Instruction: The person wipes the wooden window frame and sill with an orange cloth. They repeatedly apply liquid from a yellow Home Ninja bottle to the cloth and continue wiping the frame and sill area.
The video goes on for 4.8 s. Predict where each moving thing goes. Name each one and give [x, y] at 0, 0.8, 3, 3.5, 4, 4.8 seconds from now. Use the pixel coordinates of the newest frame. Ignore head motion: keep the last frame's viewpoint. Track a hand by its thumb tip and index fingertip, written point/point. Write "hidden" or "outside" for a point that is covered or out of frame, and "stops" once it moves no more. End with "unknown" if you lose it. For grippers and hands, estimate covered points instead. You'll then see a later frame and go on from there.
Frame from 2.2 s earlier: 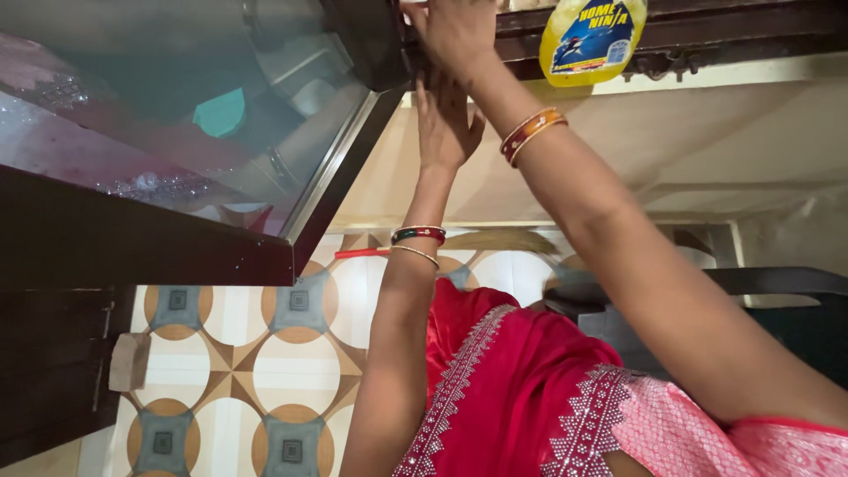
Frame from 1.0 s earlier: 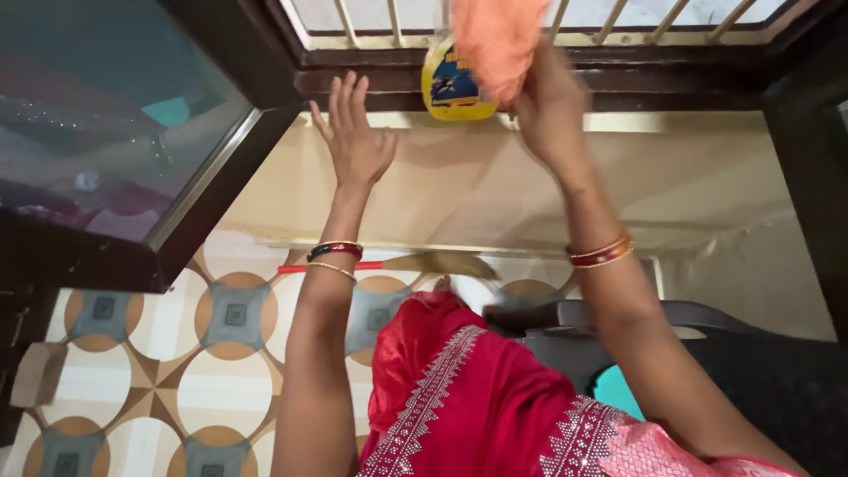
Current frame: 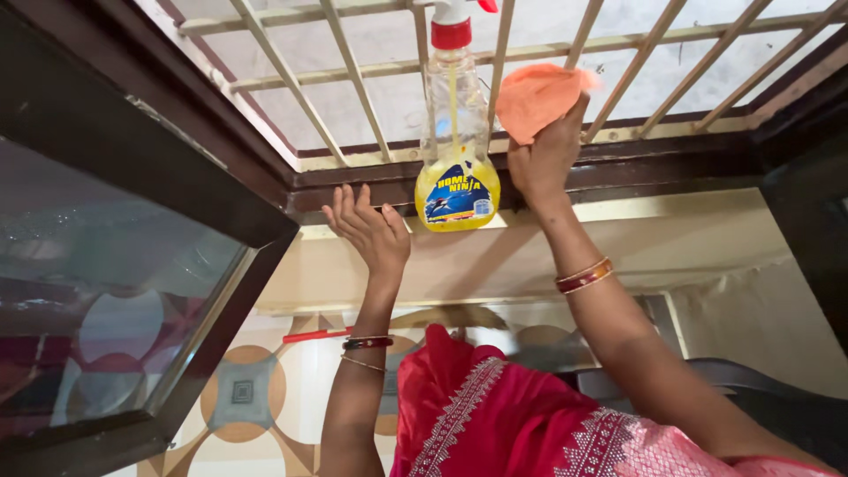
orange cloth: [537, 99] [552, 162] [626, 136] [641, 169] [633, 166] [619, 161]
left hand: [387, 205]/[363, 187] [396, 217]/[372, 188] [402, 223]/[381, 192] stops
right hand: [520, 118]/[564, 75] [546, 184]/[555, 166] [624, 141]/[632, 130] [652, 181]/[655, 164] unknown

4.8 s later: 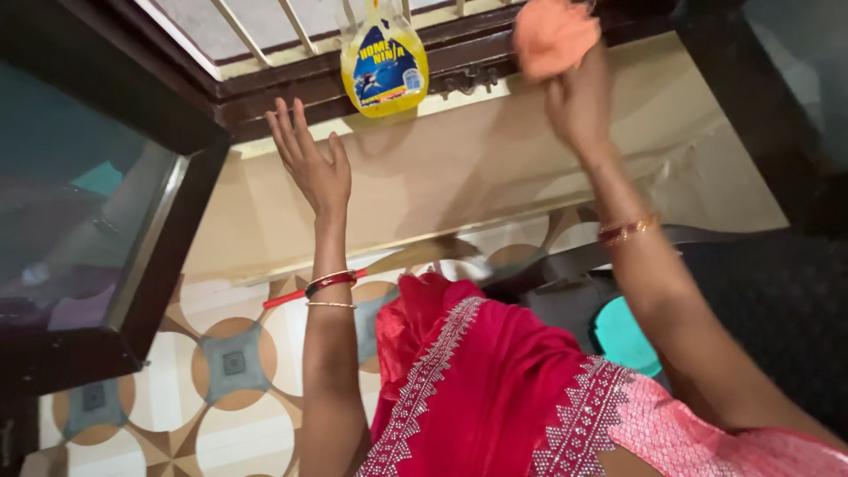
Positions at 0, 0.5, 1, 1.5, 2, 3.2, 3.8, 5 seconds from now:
orange cloth: [554, 37] [492, 159] [516, 25] outside outside [573, 18] [581, 10] [551, 75]
yellow Home Ninja spray bottle: [383, 53] [383, 53] [383, 53] [383, 53] [383, 53] [408, 46] [442, 31] [497, 39]
left hand: [338, 140]/[309, 108] [467, 180]/[478, 150] [533, 107]/[479, 46] [630, 74]/outside [641, 43]/outside [448, 43]/outside [494, 28]/outside [493, 66]/[448, 18]
right hand: [544, 78]/[545, 51] [515, 160]/[514, 155] [464, 81]/[468, 34] [589, 42]/outside [606, 24]/outside [546, 42]/[573, 9] [546, 42]/[574, 12] [550, 110]/[544, 77]

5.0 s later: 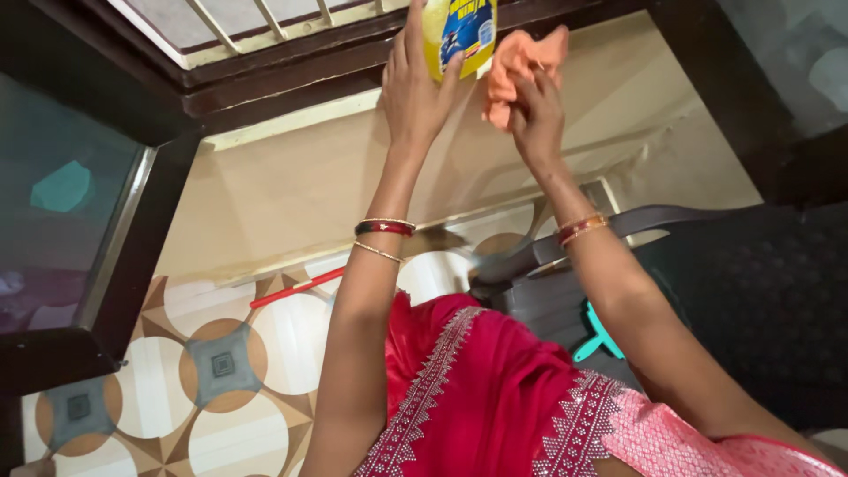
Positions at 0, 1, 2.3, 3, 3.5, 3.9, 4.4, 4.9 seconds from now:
orange cloth: [519, 69] [391, 18] [337, 28] [399, 9] [309, 35] [258, 39] [251, 40] [299, 107]
yellow Home Ninja spray bottle: [460, 29] [412, 8] stops
left hand: [459, 57]/[413, 4] [312, 100]/[263, 53] [310, 107]/[269, 67] [306, 103]/[270, 69] [285, 88]/[240, 39] [314, 84]/[256, 36] [321, 76]/[262, 37] [311, 122]/[284, 99]
right hand: [518, 104]/[512, 70] [350, 58]/[384, 18] [332, 64]/[342, 36] [354, 54]/[387, 32] [266, 106]/[279, 60] [226, 124]/[233, 60] [227, 114]/[233, 68] [281, 153]/[275, 133]

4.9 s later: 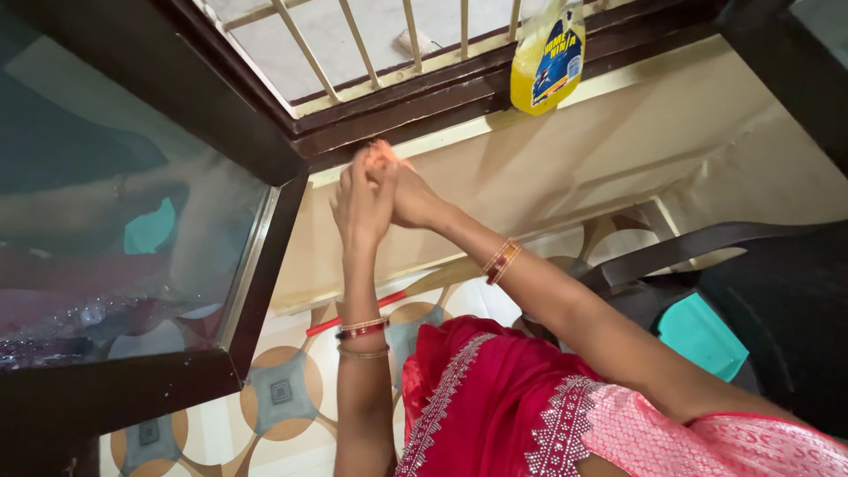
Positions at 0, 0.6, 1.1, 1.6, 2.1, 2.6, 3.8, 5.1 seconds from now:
orange cloth: [380, 159] [420, 264] [415, 278] [296, 158] [272, 110] [300, 129] [405, 264] [269, 54]
left hand: [392, 170]/[365, 154] [401, 263]/[425, 251] [406, 295]/[419, 284] [354, 290]/[367, 268] [342, 286]/[354, 269] [373, 270]/[379, 255] [365, 290]/[356, 282] [265, 55]/[250, 42]
right hand: [367, 202]/[361, 184] [417, 255]/[408, 227] [428, 293]/[398, 262] [324, 162]/[289, 143] [303, 150]/[263, 126] [325, 157]/[300, 148] [458, 231]/[443, 216] [284, 23]/[285, 13]

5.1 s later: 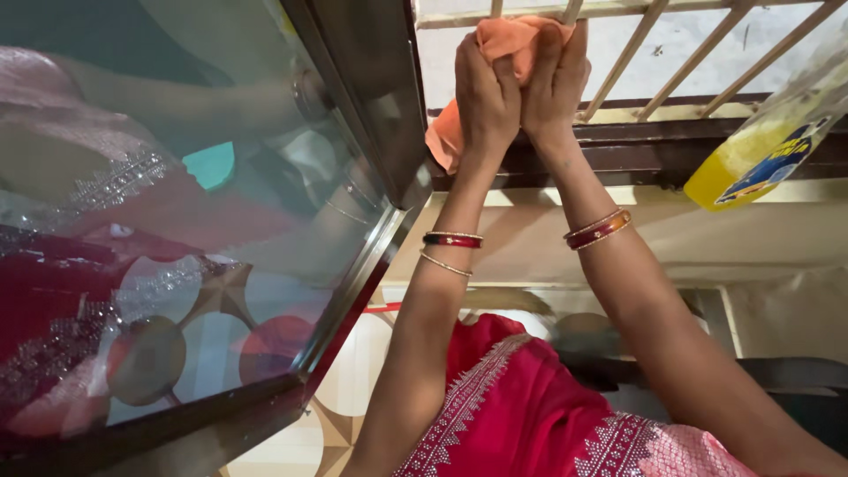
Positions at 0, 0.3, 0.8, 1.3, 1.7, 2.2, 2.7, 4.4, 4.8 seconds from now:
orange cloth: [506, 53] [499, 62] [510, 93] [514, 116] [520, 140] [506, 311] [540, 348] hidden [523, 88]
left hand: [502, 52]/[485, 33] [499, 69]/[477, 51] [499, 107]/[481, 80] [498, 137]/[498, 105] [500, 188]/[496, 157] [476, 311]/[470, 298] [505, 357]/[497, 341] [443, 235]/[463, 224] [474, 186]/[487, 175]
right hand: [550, 30]/[544, 19] [535, 52]/[546, 35] [530, 85]/[550, 64] [536, 120]/[553, 84] [518, 197]/[522, 170] [523, 317]/[513, 297] [569, 313]/[563, 298] unknown

